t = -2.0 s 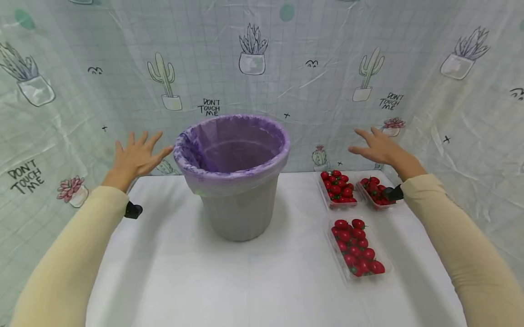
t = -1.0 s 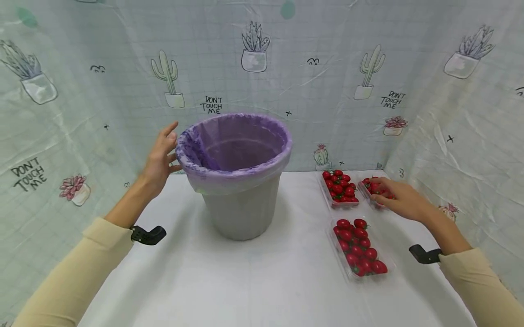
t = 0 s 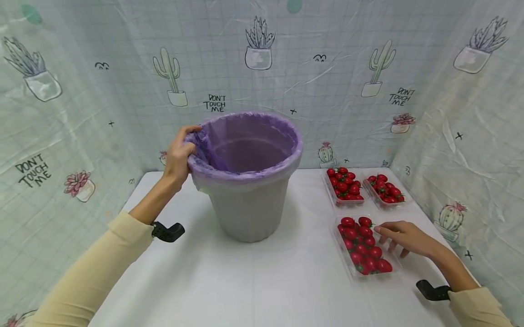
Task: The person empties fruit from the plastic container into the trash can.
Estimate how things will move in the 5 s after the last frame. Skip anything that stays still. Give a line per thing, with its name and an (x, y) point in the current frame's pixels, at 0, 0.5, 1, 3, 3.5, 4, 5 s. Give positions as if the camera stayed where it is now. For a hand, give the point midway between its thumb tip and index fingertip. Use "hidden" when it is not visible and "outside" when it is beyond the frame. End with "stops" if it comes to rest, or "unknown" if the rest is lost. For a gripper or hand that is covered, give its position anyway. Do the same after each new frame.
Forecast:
clear plastic fruit container: (363, 246) (363, 246) (367, 245) (366, 170) (359, 134) (325, 114) (280, 111)
bunch of red cherry tomatoes: (363, 245) (363, 245) (365, 244) (362, 168) (351, 131) (319, 113) (278, 110)
right hand: (375, 233) (376, 237) (377, 226) (376, 147) (366, 109) (332, 90) (290, 82)

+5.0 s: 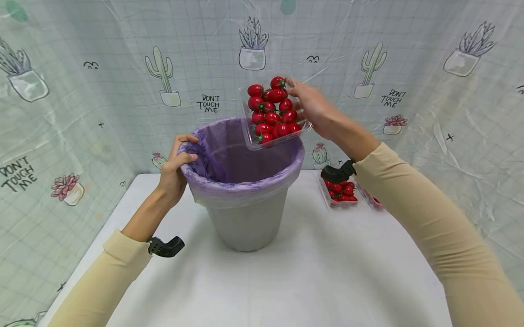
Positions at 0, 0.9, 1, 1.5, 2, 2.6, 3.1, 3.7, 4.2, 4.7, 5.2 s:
clear plastic fruit container: (274, 113) (263, 106) (263, 107) (263, 105) (264, 105) (262, 104) (261, 101) (261, 100) stops
right hand: (284, 83) (279, 75) (279, 74) (280, 72) (280, 72) (279, 69) (279, 67) (277, 63) stops

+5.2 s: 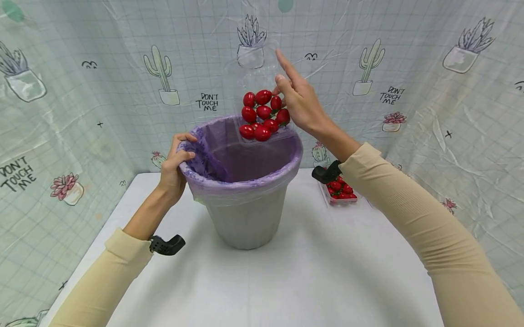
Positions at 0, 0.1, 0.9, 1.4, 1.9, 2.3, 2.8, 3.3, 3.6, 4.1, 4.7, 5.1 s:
clear plastic fruit container: (258, 95) (258, 96) (258, 93) (258, 91) (258, 89) (256, 88) (254, 87) (254, 86) (255, 85) (255, 85) (258, 83) (259, 84)
bunch of red cherry tomatoes: (264, 115) (264, 116) (265, 121) (263, 119) (264, 120) (262, 120) (261, 119) (261, 119) (260, 122) (259, 121) (254, 124) hidden

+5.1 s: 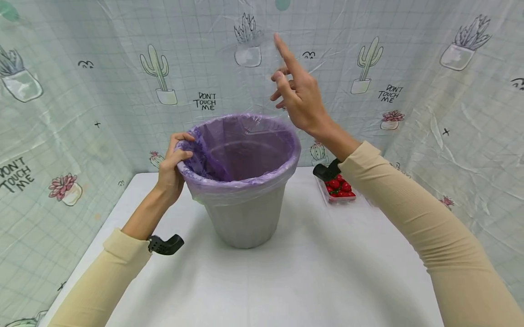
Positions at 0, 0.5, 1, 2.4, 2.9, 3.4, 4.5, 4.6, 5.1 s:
clear plastic fruit container: (255, 83) (288, 69) (343, 77) (361, 216) (364, 252) stops
right hand: (276, 54) (308, 43) (367, 48) (373, 195) (373, 222) (375, 231) (413, 183) (412, 183) (404, 188)

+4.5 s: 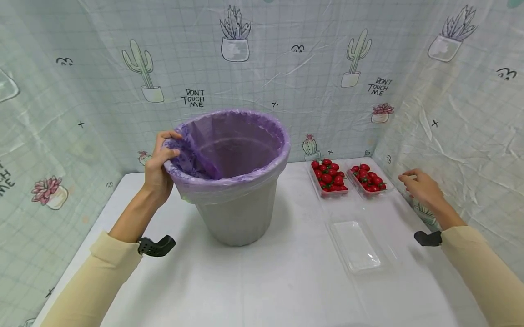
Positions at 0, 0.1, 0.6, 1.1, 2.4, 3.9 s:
clear plastic fruit container: (368, 180) (368, 180) (368, 180) hidden (378, 185) (379, 161)

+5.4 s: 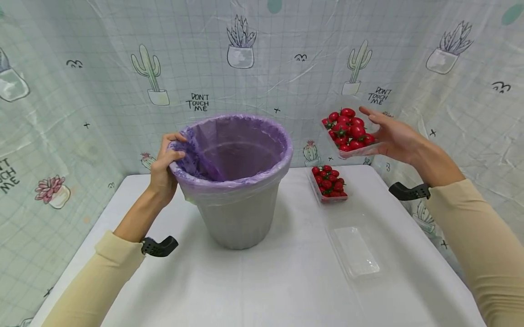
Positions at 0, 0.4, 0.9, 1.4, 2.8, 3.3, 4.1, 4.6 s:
clear plastic fruit container: (350, 133) (334, 121) (303, 111) (277, 102) (255, 100) (254, 98) stops
right hand: (361, 110) (343, 95) (311, 84) (289, 79) (273, 83) (272, 81) stops

